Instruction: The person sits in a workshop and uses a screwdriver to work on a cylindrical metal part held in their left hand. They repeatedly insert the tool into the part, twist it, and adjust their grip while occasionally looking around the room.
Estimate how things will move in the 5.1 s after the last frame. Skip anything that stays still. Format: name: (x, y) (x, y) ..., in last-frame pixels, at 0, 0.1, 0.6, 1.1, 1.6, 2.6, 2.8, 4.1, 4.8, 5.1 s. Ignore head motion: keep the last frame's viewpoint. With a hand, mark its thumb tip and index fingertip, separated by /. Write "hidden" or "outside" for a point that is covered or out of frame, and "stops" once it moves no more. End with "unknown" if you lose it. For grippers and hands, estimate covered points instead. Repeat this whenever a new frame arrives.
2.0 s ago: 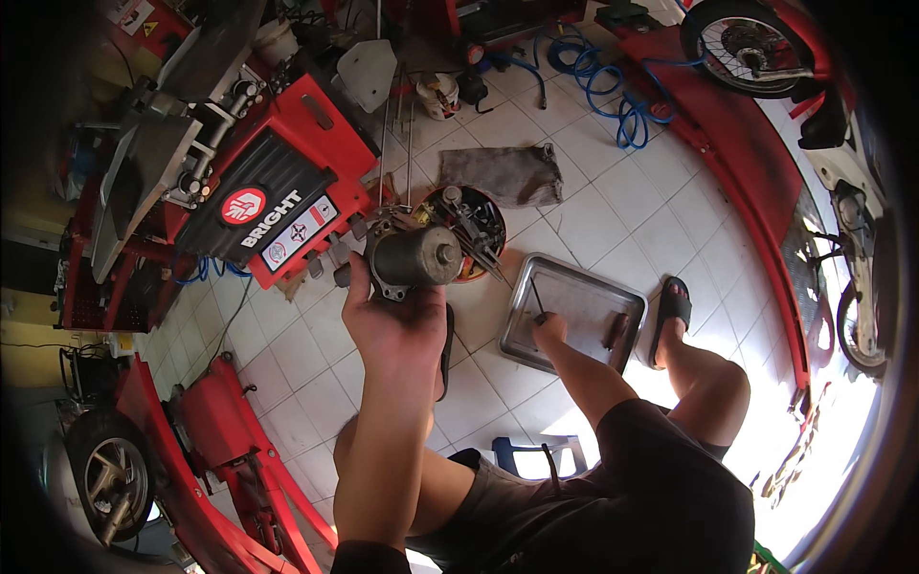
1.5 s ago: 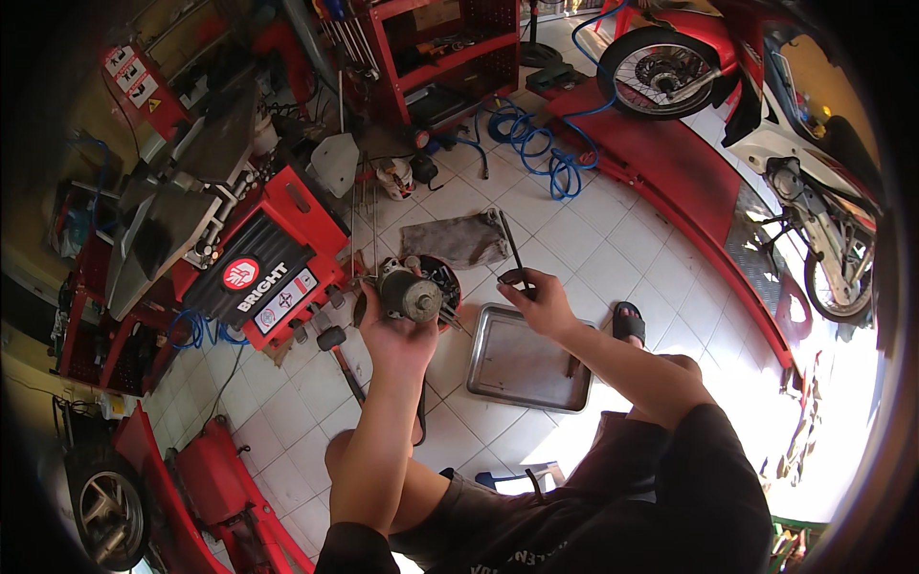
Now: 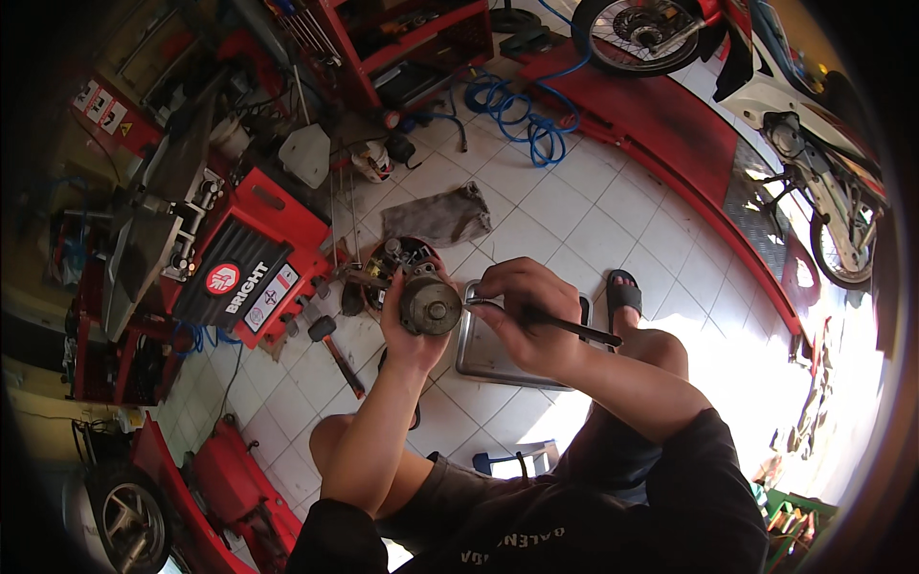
cylindrical metal starter motor: (428, 304) (423, 306) (426, 307) (439, 305) (439, 299) (440, 301) (443, 302) (446, 303) (409, 289) (408, 287)
long black screwdriver: (546, 319) (536, 317) (492, 291) (487, 320) (472, 347) (477, 360) (469, 355) (478, 352) (546, 229) (520, 255)
left hand: (393, 272)/(430, 262) (387, 274)/(429, 265) (385, 278)/(426, 265) (396, 277)/(436, 268) (404, 275)/(444, 267) (405, 275)/(446, 267) (407, 276)/(448, 268) (406, 274)/(450, 266) (382, 275)/(423, 260) (387, 275)/(422, 261)
right hand: (480, 309)/(484, 289) (475, 315)/(477, 296) (457, 333)/(463, 313) (467, 329)/(469, 306) (470, 331)/(471, 311) (469, 333)/(469, 310) (464, 332)/(470, 309) (471, 335)/(474, 310) (533, 243)/(549, 193) (538, 239)/(510, 220)

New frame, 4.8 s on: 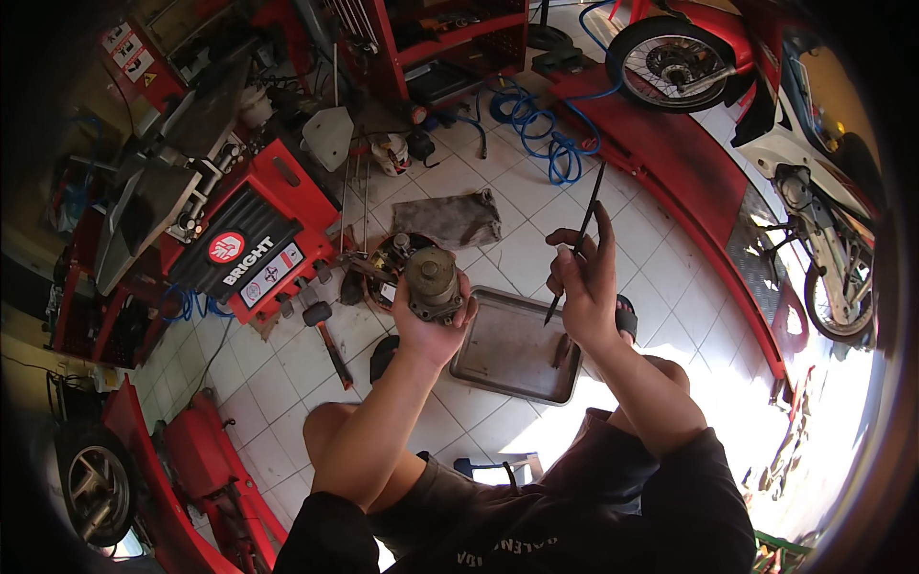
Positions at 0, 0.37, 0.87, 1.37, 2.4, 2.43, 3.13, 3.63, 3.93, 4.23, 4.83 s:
cylindrical metal starter motor: (432, 283) (431, 281) (445, 283) (460, 289) (478, 296) (478, 296) (482, 298) stops
long black screwdriver: (577, 244) (550, 265) (555, 239) (584, 263) (556, 295) (556, 295) (555, 280) (551, 291) (552, 292) (554, 287) (551, 294)
left hand: (406, 266)/(451, 257) (411, 266)/(450, 257) (418, 265)/(457, 269) (429, 266)/(464, 273) (440, 273)/(473, 280) (441, 274)/(474, 281) (451, 279)/(483, 284) (449, 279)/(483, 286) (453, 279)/(484, 290) stops
right hand: (564, 255)/(584, 210) (570, 252)/(543, 230) (555, 257)/(544, 248) (569, 272)/(548, 270) (540, 303)/(537, 290) (539, 304)/(537, 287) (539, 296)/(538, 268) (542, 303)/(544, 283) (542, 307)/(537, 284) (530, 303)/(540, 272) (547, 305)/(545, 269)

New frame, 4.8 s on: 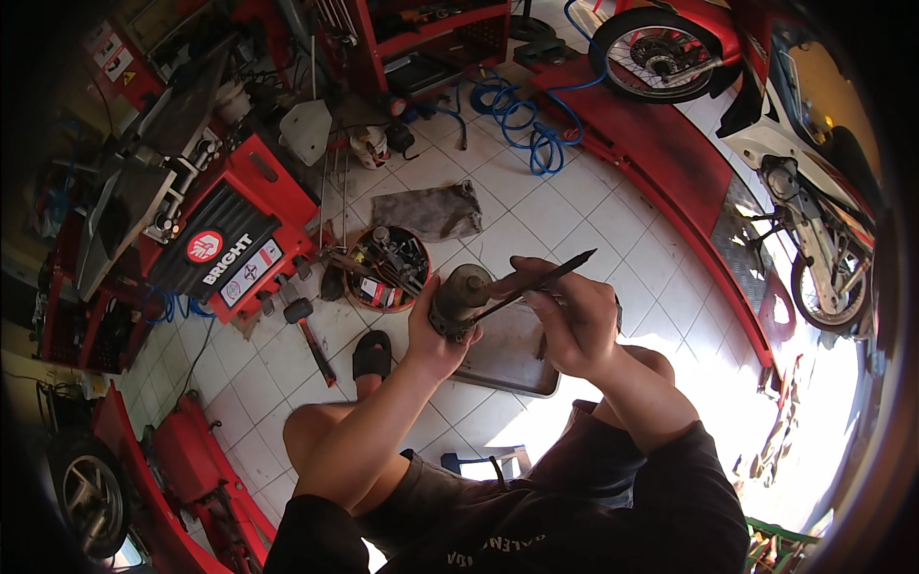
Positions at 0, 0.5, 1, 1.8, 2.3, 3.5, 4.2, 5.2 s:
cylindrical metal starter motor: (461, 298) (461, 300) (460, 299) (460, 303) (462, 309) (474, 315) (392, 282) (343, 279)
long black screwdriver: (530, 287) (529, 298) (532, 292) (534, 294) (525, 306) (540, 317) (526, 275) (473, 332)
left hand: (432, 277)/(461, 285) (431, 277)/(461, 286) (431, 277)/(460, 285) (434, 281)/(464, 291) (435, 284)/(463, 295) (448, 290)/(480, 295) (366, 271)/(402, 270) (320, 287)/(346, 273)
right hand: (526, 299)/(523, 261) (517, 310)/(516, 277) (516, 312)/(510, 281) (519, 304)/(516, 255) (510, 323)/(514, 297) (547, 317)/(531, 311) (517, 265)/(506, 251) (462, 335)/(466, 334)

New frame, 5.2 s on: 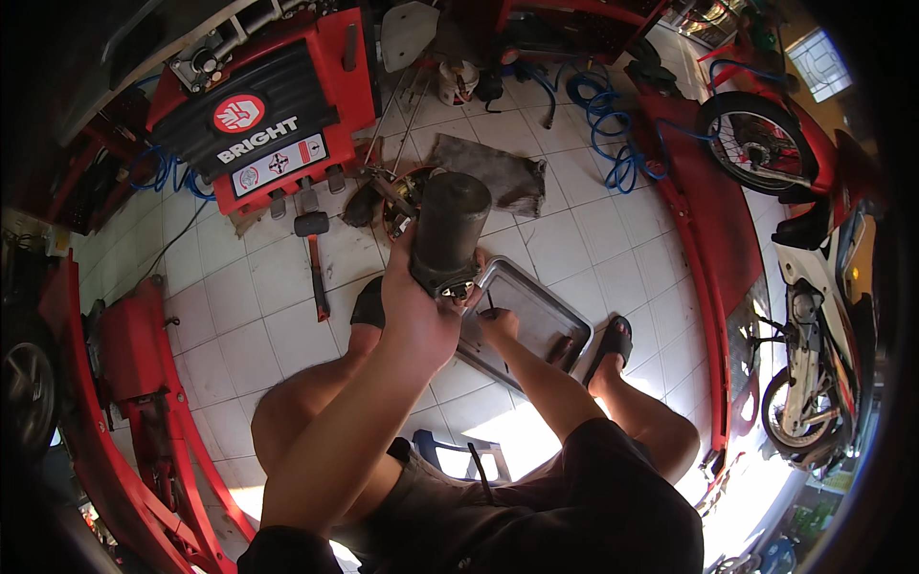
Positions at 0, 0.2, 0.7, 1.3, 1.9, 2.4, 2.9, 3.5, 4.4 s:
cylindrical metal starter motor: (449, 232) (483, 240) (581, 315) (602, 317) (601, 319) (605, 328) (577, 310) (583, 321) (586, 318)
long black screwdriver: (494, 316) (538, 326) (603, 389) (608, 369) (618, 370) (624, 373) (670, 413) (752, 425) (712, 400)
left hand: (410, 230)/(457, 226) (427, 221)/(468, 219) (532, 277)/(553, 289) (565, 296)/(563, 272) (562, 301)/(559, 273) (566, 304)/(572, 281) (556, 282)/(607, 296) (559, 282)/(603, 311) (561, 281)/(594, 303)
right hand: (482, 315)/(485, 315) (510, 321)/(514, 315) (571, 379)/(585, 367) (571, 363)/(585, 349) (572, 366)/(573, 353) (574, 376)/(575, 372) (664, 432)/(638, 409) (742, 440)/(747, 405) (685, 401)/(701, 383)

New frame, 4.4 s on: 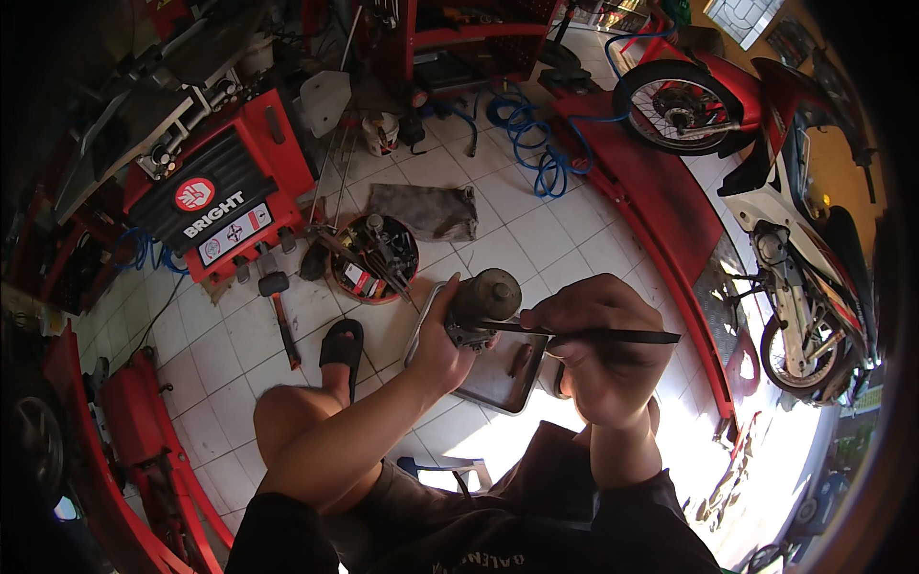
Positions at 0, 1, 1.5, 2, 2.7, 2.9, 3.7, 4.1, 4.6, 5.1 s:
cylindrical metal starter motor: (482, 304) (494, 309) (491, 308) (495, 314) (495, 312) (494, 311) (522, 277) (496, 282) (512, 276) (512, 272)
long black screwdriver: (574, 334) (579, 310) (571, 311) (572, 301) (572, 305) (564, 297) (555, 263) (537, 259) (568, 241) (573, 240)
left hand: (451, 277)/(485, 289) (458, 280)/(487, 287) (455, 283)/(485, 290) (458, 285)/(488, 295) (456, 287)/(489, 295) (459, 286)/(493, 296) (487, 254)/(519, 270) (463, 260)/(499, 273) (479, 253)/(514, 269) (476, 248)/(508, 266)
right hand: (545, 342)/(547, 317) (564, 311)/(567, 298) (556, 316)/(554, 303) (543, 301)/(558, 263) (550, 315)/(553, 285) (531, 304)/(548, 273) (555, 254)/(548, 242) (516, 266)/(527, 250) (549, 249)/(549, 239) (540, 254)/(546, 241)

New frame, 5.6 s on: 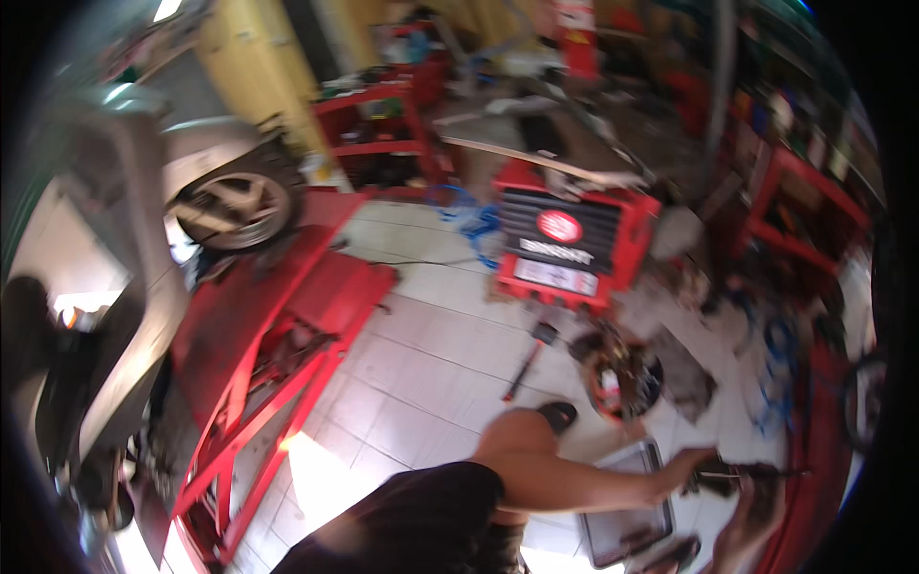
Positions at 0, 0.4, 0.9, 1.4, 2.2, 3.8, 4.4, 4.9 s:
cylindrical metal starter motor: (717, 476) (687, 459) (691, 457) (687, 457) (682, 460) (672, 386) (679, 453) (697, 456)
long black screwdriver: (757, 475) (769, 461) (773, 461) (766, 467) (753, 471) (727, 471) (718, 479) (719, 486)
left hand: (720, 444)/(724, 468) (690, 422)/(704, 443) (690, 421)/(704, 443) (683, 423)/(698, 444) (682, 428)/(697, 446) (666, 377)/(686, 390) (679, 411)/(697, 426) (692, 410)/(697, 428)
right hand: (751, 474)/(766, 454) (746, 465)/(765, 434) (761, 464)/(777, 431) (755, 467)/(769, 435) (732, 467)/(738, 461) (709, 460)/(728, 447) (677, 483)/(735, 444) (692, 477)/(731, 452)

